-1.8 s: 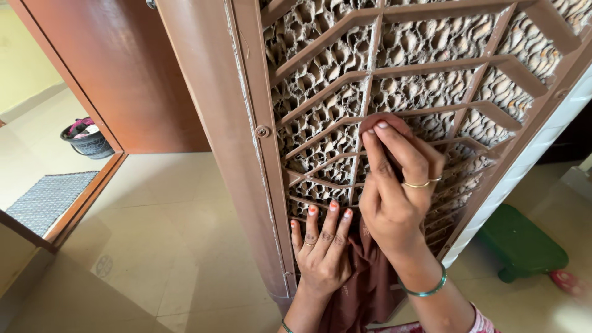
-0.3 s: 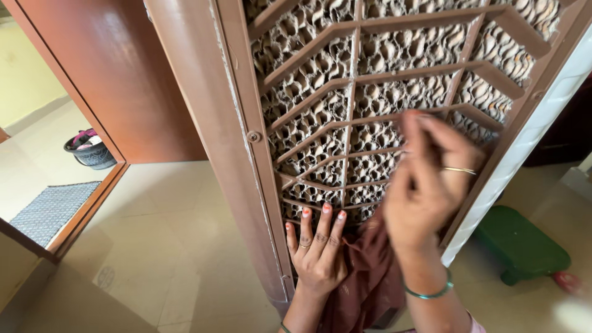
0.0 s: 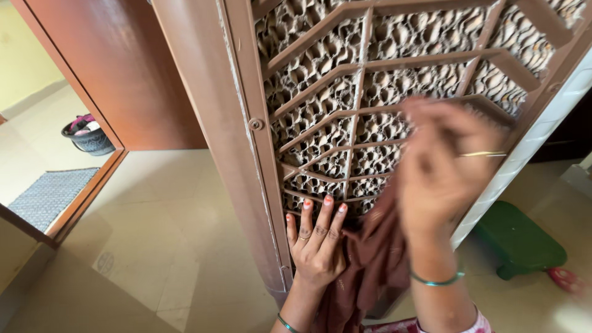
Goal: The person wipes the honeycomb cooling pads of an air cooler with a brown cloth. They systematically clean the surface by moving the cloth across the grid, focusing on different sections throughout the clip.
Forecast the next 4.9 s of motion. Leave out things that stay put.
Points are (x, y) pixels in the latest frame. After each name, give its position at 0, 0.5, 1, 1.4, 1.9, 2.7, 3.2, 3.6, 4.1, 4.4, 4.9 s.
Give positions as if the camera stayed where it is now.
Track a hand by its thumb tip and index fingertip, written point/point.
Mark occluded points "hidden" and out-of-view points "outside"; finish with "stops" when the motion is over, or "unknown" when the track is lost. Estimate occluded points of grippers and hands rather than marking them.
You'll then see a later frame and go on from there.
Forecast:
brown cloth: (377, 248) (372, 248) (376, 268) (360, 297) (409, 257) (408, 233) (401, 235) (423, 237) (425, 232) (467, 243) (425, 253)
left hand: (334, 229)/(341, 205) (332, 229)/(340, 205) (334, 232)/(342, 209) (351, 243)/(351, 236) (342, 228)/(344, 213) (331, 232)/(338, 216) (331, 231)/(337, 215) (330, 230)/(338, 217) (331, 229)/(337, 216) (330, 231)/(337, 216) (332, 233)/(335, 221)
right hand: (418, 119)/(409, 114) (405, 93)/(398, 84) (394, 208)/(398, 196) (350, 286)/(348, 231) (450, 241)/(440, 202) (441, 170)/(454, 131) (435, 177)/(460, 131) (473, 175)/(490, 136) (471, 170)/(485, 129) (437, 188)/(448, 148) (352, 202)/(353, 194)

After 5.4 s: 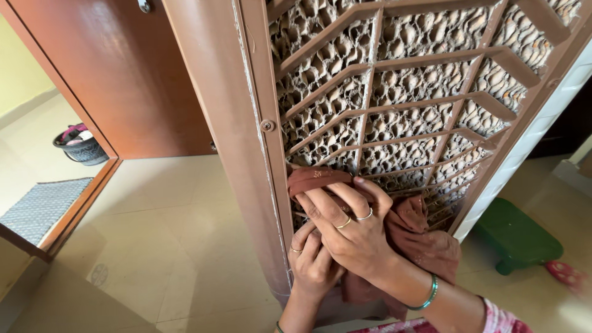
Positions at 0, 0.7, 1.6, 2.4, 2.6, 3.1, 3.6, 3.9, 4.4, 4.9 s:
brown cloth: (407, 236) (398, 238) (391, 232) (395, 246) (359, 289) (352, 296) (356, 293) (356, 289) (368, 277) (371, 282)
right hand: (313, 216)/(302, 194) (310, 214)/(302, 186) (310, 210)/(296, 173) (329, 206)/(323, 179) (346, 183)/(342, 162) (336, 205)/(322, 176) (348, 194)/(335, 167) (348, 177)/(342, 146) (361, 217)/(350, 195) (359, 214)/(348, 194)

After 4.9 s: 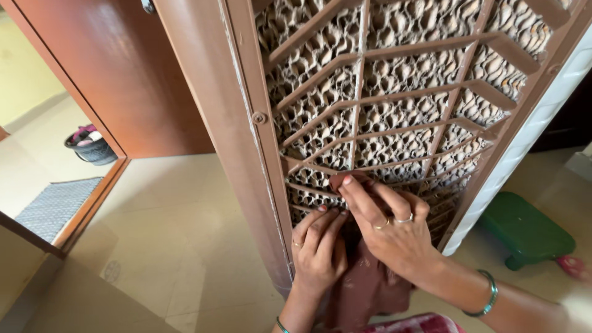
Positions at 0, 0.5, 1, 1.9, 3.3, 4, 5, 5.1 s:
brown cloth: (367, 276) (371, 279) (363, 280) (375, 246) (414, 243) (420, 236) (439, 242) (438, 240)
right hand: (357, 208)/(345, 187) (337, 209)/(330, 180) (351, 180)/(334, 155) (394, 158)/(387, 142) (448, 144)/(452, 139) (446, 142)/(460, 132) (495, 164)/(511, 152) (485, 157)/(502, 142)

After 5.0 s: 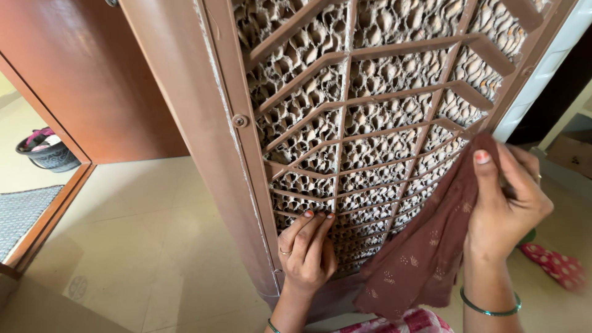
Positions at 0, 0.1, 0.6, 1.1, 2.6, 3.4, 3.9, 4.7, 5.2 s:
brown cloth: (427, 240) (426, 239) (420, 239) (423, 239) (438, 237) (397, 258) (379, 257) (395, 251) (413, 242)
right hand: (477, 162)/(491, 150) (467, 156)/(483, 141) (459, 170)/(483, 122) (464, 169)/(489, 121) (479, 148)/(506, 104) (417, 199)/(431, 160) (398, 191)/(417, 164) (422, 167)/(432, 165) (458, 151)/(471, 150)

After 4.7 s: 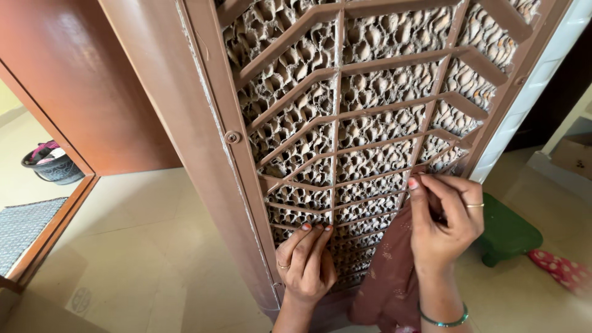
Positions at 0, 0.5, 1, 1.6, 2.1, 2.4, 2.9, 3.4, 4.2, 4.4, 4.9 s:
brown cloth: (393, 259) (412, 249) (405, 245) (413, 242) (403, 261) (357, 279) (363, 274) (358, 275) (325, 295) (335, 287) (357, 312)
left hand: (317, 243)/(326, 226) (317, 243)/(325, 227) (315, 243)/(325, 228) (315, 244)/(323, 227) (316, 242)/(323, 228) (316, 244)/(323, 228) (315, 240)/(322, 227) (313, 240)/(319, 228) (314, 241)/(313, 231) (315, 240)/(318, 229) (330, 265)/(323, 231)
right hand: (419, 174)/(429, 171) (455, 157)/(467, 156) (434, 151)/(444, 143) (440, 149)/(449, 142) (416, 181)/(429, 164) (364, 197)/(371, 189) (364, 196)/(370, 190) (372, 188)/(377, 180) (308, 211)/(308, 199) (339, 222)/(339, 210) (350, 244)/(342, 237)

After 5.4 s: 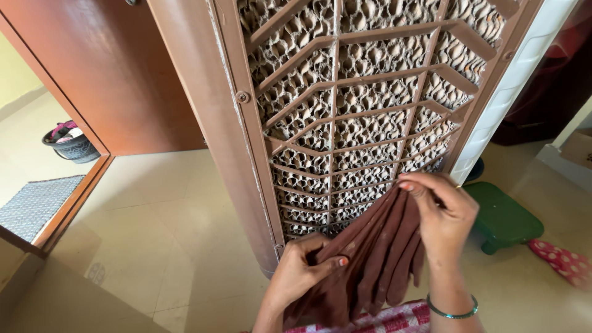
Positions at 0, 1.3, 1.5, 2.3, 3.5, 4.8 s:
brown cloth: (372, 254) (359, 287) (373, 278) (320, 238) (333, 223) (321, 234)
left hand: (344, 262)/(335, 253) (356, 226)/(352, 213) (348, 232)/(348, 218) (280, 216)/(247, 200) (282, 222)/(264, 216) (294, 243)/(270, 234)
right hand: (407, 179)/(408, 171) (360, 265)/(367, 250) (390, 243)/(392, 230) (305, 181)/(299, 175) (332, 202)/(324, 188) (303, 211)/(289, 192)

